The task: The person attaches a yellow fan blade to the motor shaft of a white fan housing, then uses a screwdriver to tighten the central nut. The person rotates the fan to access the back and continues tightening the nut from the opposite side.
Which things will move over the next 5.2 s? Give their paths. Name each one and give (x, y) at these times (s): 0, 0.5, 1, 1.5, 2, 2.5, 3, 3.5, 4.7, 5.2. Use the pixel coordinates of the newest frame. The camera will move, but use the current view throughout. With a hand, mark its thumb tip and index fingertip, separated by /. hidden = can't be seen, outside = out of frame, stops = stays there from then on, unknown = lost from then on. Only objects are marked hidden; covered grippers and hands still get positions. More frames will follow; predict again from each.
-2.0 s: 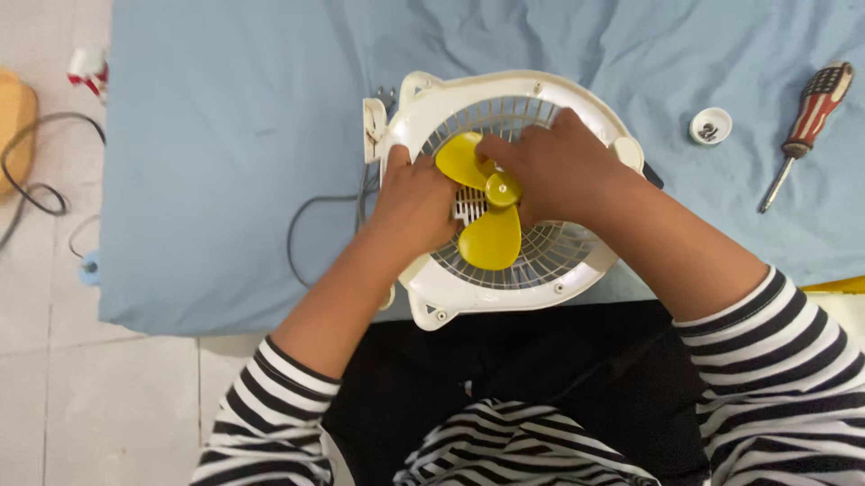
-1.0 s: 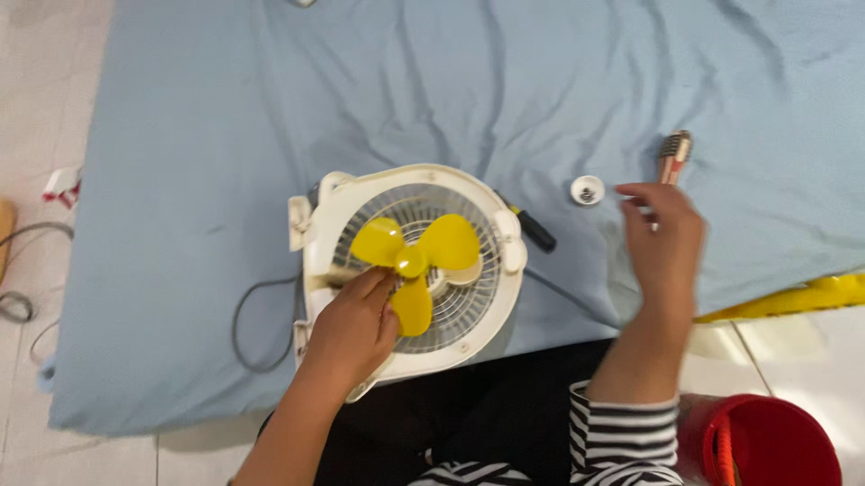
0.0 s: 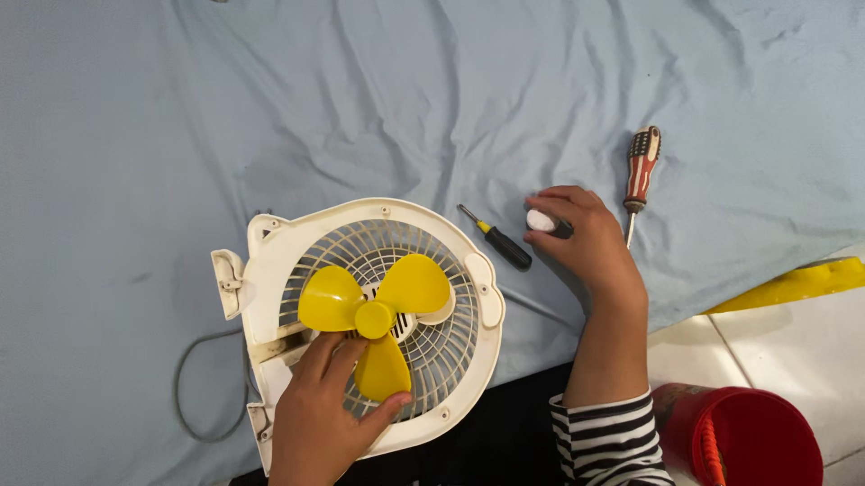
white fan housing: (368, 324) (373, 327) (384, 324) (392, 320) (391, 318) (387, 318) (391, 313) (389, 318) (404, 295) (404, 295)
yellow three-blade propeller: (373, 319) (377, 323) (381, 328) (385, 326) (377, 326) (379, 322) (382, 317) (385, 320) (393, 298) (393, 298)
flag-patterned screwdriver: (638, 182) (638, 182) (638, 182) (638, 182) (638, 182) (638, 182) (638, 182) (638, 182) (388, 359) (375, 353)
small white round cap: (541, 220) (580, 194) (585, 176) stops
left hand: (407, 399)/(363, 334) (410, 401)/(368, 336) (430, 404)/(379, 339) (423, 391)/(382, 341) (406, 390)/(372, 342) (405, 386)/(381, 340) (408, 379)/(382, 335) (405, 385)/(383, 339) (411, 374)/(382, 334) (410, 372)/(380, 337)
right hand: (530, 237)/(532, 202) (574, 199)/(580, 169) (557, 217)/(555, 203) (560, 208)/(559, 199) (578, 205)/(587, 201) (589, 202)/(603, 196) (535, 273)/(560, 261) (575, 193)/(585, 190) (430, 337)/(477, 336) (415, 350)/(446, 340)

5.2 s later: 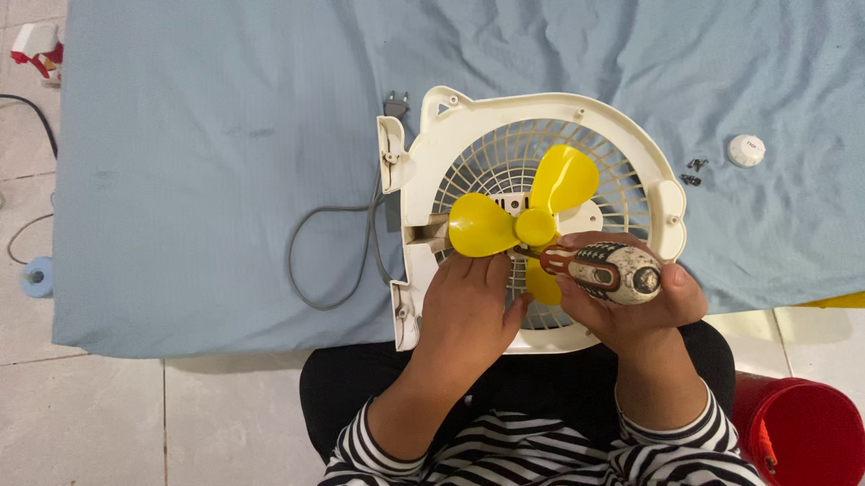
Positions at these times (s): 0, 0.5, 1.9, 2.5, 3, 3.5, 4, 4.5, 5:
white fan housing: (535, 223) (536, 223) (553, 199) (554, 195) (566, 223) stops
flag-patterned screwdriver: (589, 266) (588, 256) (595, 216) (590, 204) (565, 216) (567, 215) (571, 202) (572, 207) (552, 210)
left hand: (526, 300)/(508, 257) (527, 301)/(508, 252) (484, 244)/(526, 218) (503, 251)/(526, 216) (568, 252)/(552, 208) (577, 238)/(563, 200) (555, 241)/(564, 204) (568, 240)/(564, 204) (565, 238)/(552, 201)
right hand: (554, 280)/(660, 274) (548, 261)/(644, 255) (573, 240)/(620, 193) (599, 232)/(609, 193) (529, 259)/(596, 208) (548, 246)/(623, 224) (571, 240)/(615, 229) (586, 248)/(574, 226) (570, 256)/(574, 229)

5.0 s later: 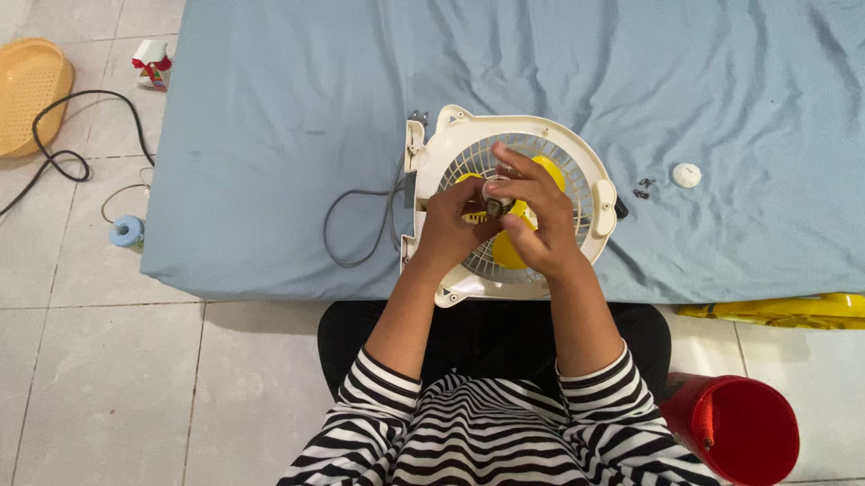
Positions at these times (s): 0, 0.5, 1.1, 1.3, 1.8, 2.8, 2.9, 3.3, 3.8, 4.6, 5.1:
flag-patterned screwdriver: (497, 197) (515, 201) (523, 215) (525, 219) (524, 218) (518, 215) (520, 210) (515, 211) (517, 209) (515, 214) (525, 223)
left hand: (508, 220)/(500, 194) (503, 219)/(503, 197) (483, 254)/(492, 234) (482, 253)/(496, 228) (486, 251)/(498, 229) (481, 257)/(493, 232) stops
right hand: (500, 217)/(495, 190) (520, 214)/(520, 195) (487, 226)/(517, 195) (483, 234)/(517, 193) (491, 229)/(514, 197) (531, 226)/(519, 206) (505, 218)/(515, 201) (507, 226)/(505, 208) (499, 228)/(506, 204) (508, 238)/(506, 206) (483, 225)/(504, 215)

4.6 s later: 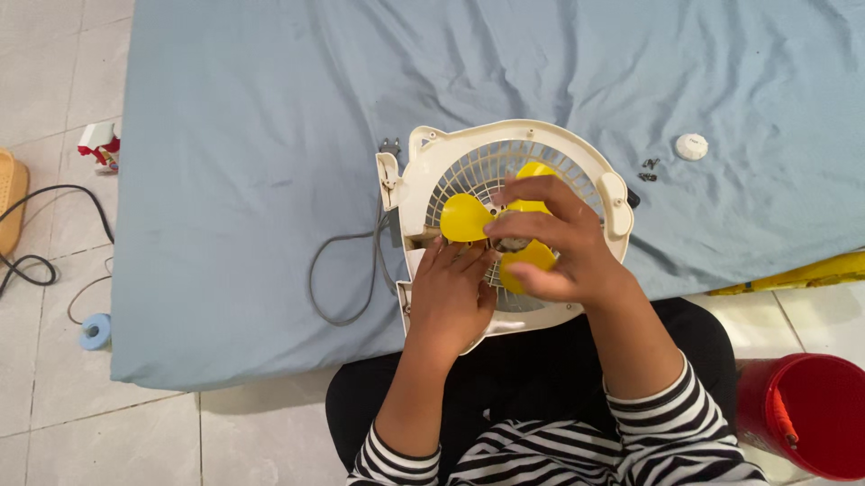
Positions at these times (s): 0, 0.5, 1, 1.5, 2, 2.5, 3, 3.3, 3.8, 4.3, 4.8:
flag-patterned screwdriver: (512, 239) (526, 245) (512, 247) (502, 234) (515, 252) (506, 252) (504, 250) (512, 256) (504, 229) (493, 246) (512, 257)
left hand: (485, 286)/(493, 255) (485, 285)/(491, 255) (485, 283)/(492, 254) (488, 286)/(493, 265) (492, 286)/(495, 263) (492, 290)/(501, 264) (491, 286)/(491, 270) (490, 288)/(492, 265) (489, 286)/(495, 255) (488, 292)/(491, 273) (485, 291)/(488, 270)
right hand: (511, 267)/(501, 234) (479, 255)/(501, 241) (474, 255)/(490, 241) (486, 259)/(487, 261) (495, 232)/(495, 243) (486, 249)/(493, 232) (483, 276)/(496, 269) (486, 257)/(497, 265) (470, 234)/(480, 233) (504, 284)/(508, 278) (492, 273)/(503, 278)

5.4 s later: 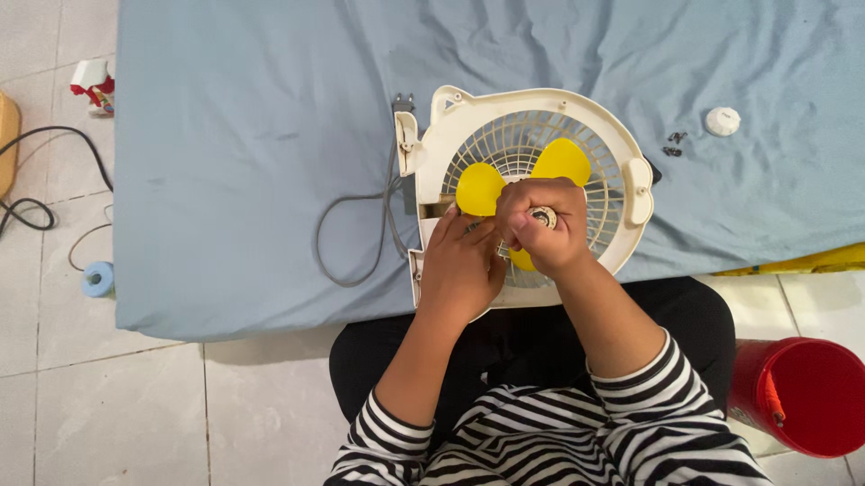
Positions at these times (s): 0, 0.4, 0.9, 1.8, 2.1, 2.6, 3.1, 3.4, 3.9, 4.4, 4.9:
flag-patterned screwdriver: (539, 219) (544, 212) (526, 216) (550, 229) (529, 244) (533, 247) (537, 254) (540, 252) (543, 250) (508, 272) (534, 254)
right hand: (513, 217)/(516, 235) (517, 203)/(518, 218) (554, 266)/(527, 266) (514, 234)/(525, 242) (526, 257)/(513, 247) (504, 259)/(513, 260) (514, 255)/(518, 263) (512, 248)/(517, 260) (515, 236)/(517, 247) (494, 285)/(490, 269) (504, 261)/(516, 265)

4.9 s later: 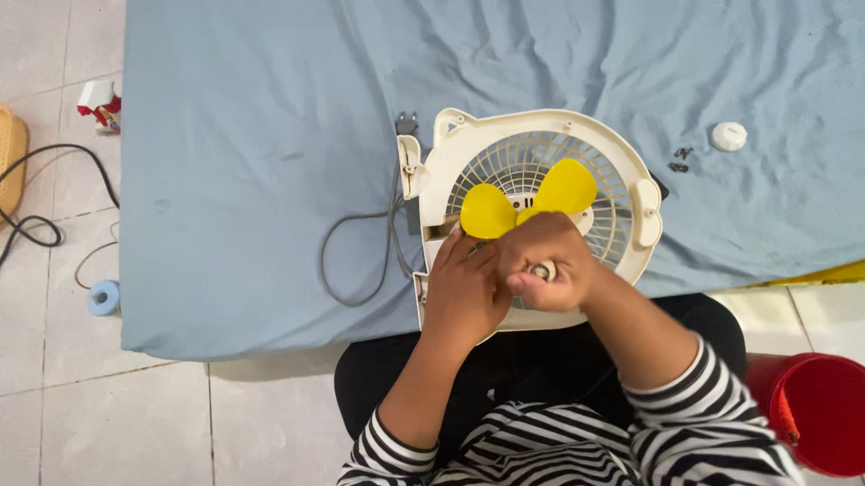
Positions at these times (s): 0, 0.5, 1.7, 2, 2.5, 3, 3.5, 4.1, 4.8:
white fan housing: (532, 220) (533, 221) (531, 226) (496, 207) (495, 218) (534, 275) (530, 289) (514, 269) (475, 214)
yellow three-blade propeller: (530, 219) (530, 219) (539, 232) (507, 214) (502, 219) (538, 277) (529, 287) (514, 266) (465, 216)
flag-patterned screwdriver: (541, 271) (548, 275) (721, 330) (687, 310) (630, 273) (639, 352) (630, 338) (656, 291) (618, 362)
grey power cord with plug: (343, 220) (343, 220) (343, 220) (343, 220) (343, 220) (320, 206) (500, 101) (538, 115) (538, 115)
left hand: (509, 279)/(510, 251) (502, 276)/(510, 249) (495, 339)/(473, 288) (391, 251)/(392, 235) (459, 292)/(428, 263) (395, 179)/(382, 165) (520, 87)/(533, 59) (414, 355)/(402, 328) (390, 242)/(393, 218)
right hand: (510, 278)/(522, 282) (520, 271)/(527, 282) (751, 281)/(750, 257) (708, 260)/(713, 228) (596, 237)/(599, 191) (622, 309)/(616, 271) (605, 338)/(617, 291) (643, 239)/(645, 206) (589, 323)/(588, 296)

